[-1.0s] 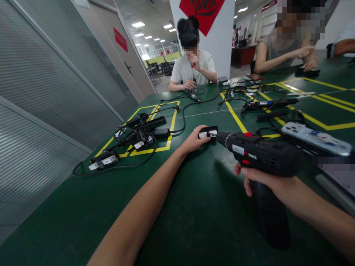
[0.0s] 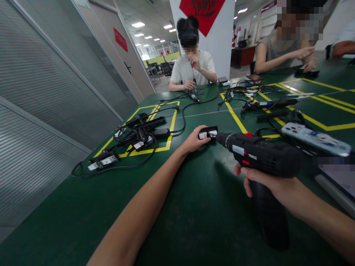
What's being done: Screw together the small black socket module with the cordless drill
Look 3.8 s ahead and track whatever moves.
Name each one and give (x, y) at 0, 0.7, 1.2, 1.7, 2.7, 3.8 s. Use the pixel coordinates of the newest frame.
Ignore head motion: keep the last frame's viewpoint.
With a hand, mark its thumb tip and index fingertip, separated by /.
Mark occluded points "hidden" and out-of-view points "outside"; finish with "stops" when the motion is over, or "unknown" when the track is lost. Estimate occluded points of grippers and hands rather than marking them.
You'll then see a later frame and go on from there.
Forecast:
right hand: (239, 167)/(234, 167) (240, 167)/(235, 170) (240, 167)/(238, 176) stops

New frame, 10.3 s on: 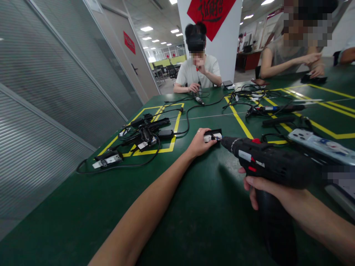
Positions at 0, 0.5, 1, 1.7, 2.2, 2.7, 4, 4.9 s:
right hand: (244, 175)/(241, 172) (243, 177)/(243, 179) (243, 177)/(242, 179) (244, 177)/(238, 176) (241, 177)/(236, 168) (243, 180)/(239, 179) (244, 176)/(248, 191) (244, 177)/(247, 191)

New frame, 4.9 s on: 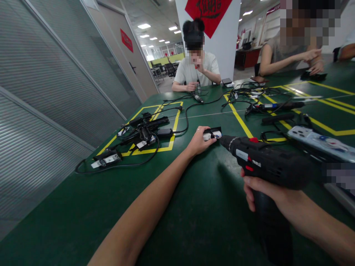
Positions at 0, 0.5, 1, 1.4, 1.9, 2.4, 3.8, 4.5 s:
right hand: (243, 174)/(246, 188) (242, 175)/(246, 188) (242, 174)/(247, 187) (242, 174)/(246, 185) (242, 173)/(243, 184) (243, 174)/(245, 183) stops

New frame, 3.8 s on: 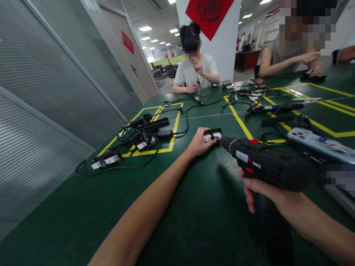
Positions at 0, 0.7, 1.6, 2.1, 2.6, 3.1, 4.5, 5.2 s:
right hand: (243, 176)/(243, 182) (242, 176)/(244, 183) (243, 176)/(243, 178) (242, 176)/(241, 179) (242, 175)/(241, 181) (242, 173)/(240, 182) (248, 169)/(256, 191) (246, 172)/(256, 199)

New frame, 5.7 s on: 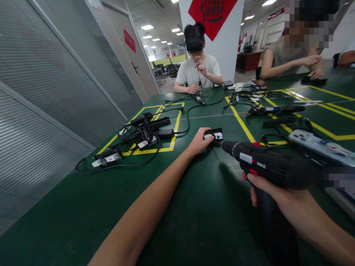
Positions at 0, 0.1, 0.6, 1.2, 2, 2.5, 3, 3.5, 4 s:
right hand: (246, 172)/(256, 198) (246, 172)/(251, 194) (248, 174)/(252, 195) (243, 172)/(247, 194) (245, 173)/(248, 185) (246, 175)/(258, 195) (246, 175)/(243, 179) (247, 174)/(251, 193) (247, 173)/(253, 194)

